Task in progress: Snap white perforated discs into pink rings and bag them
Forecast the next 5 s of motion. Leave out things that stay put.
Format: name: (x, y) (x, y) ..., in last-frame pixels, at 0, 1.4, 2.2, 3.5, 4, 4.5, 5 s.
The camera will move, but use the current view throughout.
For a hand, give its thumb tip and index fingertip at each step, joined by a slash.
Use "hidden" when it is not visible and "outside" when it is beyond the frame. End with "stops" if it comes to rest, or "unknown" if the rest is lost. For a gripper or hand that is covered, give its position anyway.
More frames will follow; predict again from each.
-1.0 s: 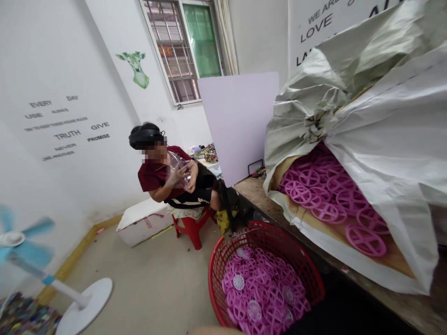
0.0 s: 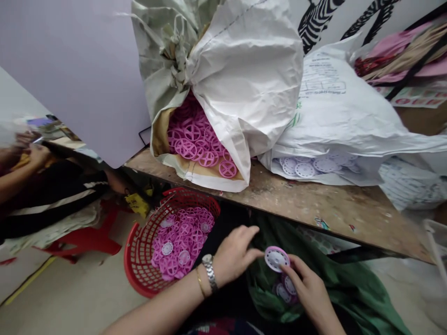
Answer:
pink spoked ring: hidden (250, 215) (259, 217) (267, 221) (271, 232) (273, 235) (299, 259)
white perforated disc: hidden hidden hidden (268, 224) (270, 237) (272, 238) (298, 261)
left hand: (261, 250)/(260, 230) (250, 226)/(251, 206) (263, 217)/(259, 215) (268, 226)/(268, 220) (269, 229)/(270, 237) (272, 241)/(275, 234) (246, 202)/(249, 193)
right hand: (282, 263)/(278, 259) (264, 215)/(261, 210) (305, 166)/(316, 162) (273, 223)/(279, 215) (274, 233)/(273, 237) (273, 235)/(273, 238) (292, 252)/(293, 255)

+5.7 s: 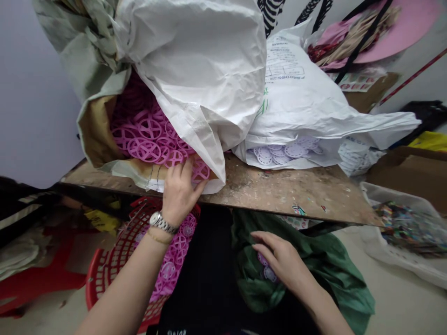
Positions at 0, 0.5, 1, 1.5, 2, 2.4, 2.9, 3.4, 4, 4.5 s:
pink spoked ring: hidden (240, 206) (240, 206) (240, 212) (239, 214) (247, 218) (243, 209) (251, 216) (255, 218) (264, 230)
white perforated disc: hidden hidden hidden hidden hidden hidden (267, 179) (252, 209) (256, 221) (264, 236)
left hand: (206, 179)/(194, 158) (242, 212)/(238, 193) (241, 204)/(240, 207) (242, 208)/(240, 214) (241, 209)/(240, 215) (249, 214)/(246, 219) (244, 208)/(244, 210) (254, 217)/(251, 212) (255, 222)/(255, 214) (260, 230)/(263, 234)
right hand: (256, 244)/(250, 236) (244, 204)/(240, 199) (274, 166)/(271, 164) (276, 153)/(279, 153) (281, 152)/(282, 152) (285, 148)/(283, 151) (282, 183)/(272, 182) (271, 224)/(257, 218) (269, 218)/(265, 219) (269, 229)/(266, 230)

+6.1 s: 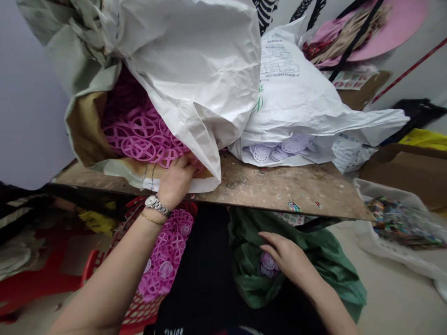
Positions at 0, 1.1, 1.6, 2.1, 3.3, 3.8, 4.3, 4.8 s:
pink spoked ring: hidden (232, 212) (235, 211) (235, 204) (252, 220) (252, 220) (256, 225) (267, 239)
white perforated disc: hidden hidden hidden (247, 193) (251, 225) (252, 222) (256, 227) (266, 240)
right hand: (263, 244)/(256, 235) (260, 172)/(256, 171) (262, 150)/(264, 152) (265, 198)/(253, 195) (255, 218)/(254, 223) (257, 222)/(254, 217) (259, 229)/(256, 221) (264, 237)/(262, 232)

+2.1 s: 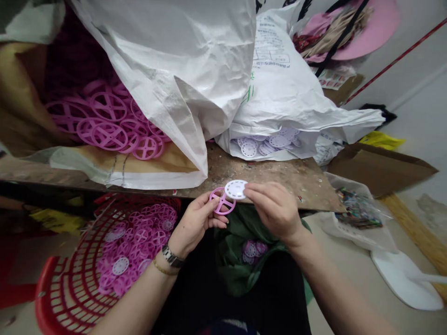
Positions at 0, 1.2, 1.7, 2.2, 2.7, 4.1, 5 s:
pink spoked ring: (222, 201) (241, 219) (242, 219) (244, 224) (253, 235) hidden hidden
white perforated disc: (237, 190) (240, 224) (240, 220) (243, 225) (252, 236) hidden hidden
pink spoked ring: (147, 148) (147, 148) (147, 148) (147, 148) (147, 148) (222, 217) (220, 216)
left hand: (222, 198)/(226, 195) (238, 218)/(243, 222) (244, 226)/(244, 210) (244, 230)/(245, 213) (232, 224)/(234, 208) (217, 225)/(218, 205) (222, 214)/(221, 208)
right hand: (255, 195)/(243, 193) (244, 217)/(243, 222) (246, 221)/(242, 215) (247, 228)/(244, 219) (251, 233)/(249, 227) (227, 211)/(225, 213) (243, 151)/(253, 144)

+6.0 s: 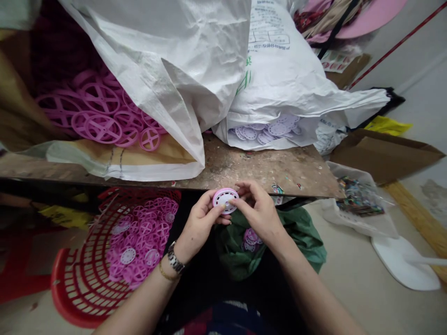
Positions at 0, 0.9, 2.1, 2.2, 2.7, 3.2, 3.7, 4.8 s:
pink spoked ring: (226, 199) (233, 207) hidden hidden hidden hidden hidden hidden
white perforated disc: (226, 202) (233, 209) hidden hidden hidden hidden hidden hidden
pink spoked ring: (149, 139) (149, 139) (153, 145) (165, 156) (219, 196) (223, 188) (223, 182) (235, 189)
white perforated disc: hidden hidden hidden hidden hidden hidden (267, 129) (235, 194)
left hand: (227, 204)/(226, 194) (234, 214)/(234, 198) (158, 157)/(161, 158) (167, 171)/(171, 171) (211, 198)/(214, 184) (223, 183)/(225, 186) (226, 177)/(224, 178) (234, 188)/(237, 193)
right hand: (232, 198)/(234, 189) (238, 207)/(234, 203) (235, 226)/(229, 219) (230, 220)/(223, 211) (226, 191)/(219, 191) (262, 135)/(260, 129) (261, 126)/(260, 129) (239, 190)/(240, 195)

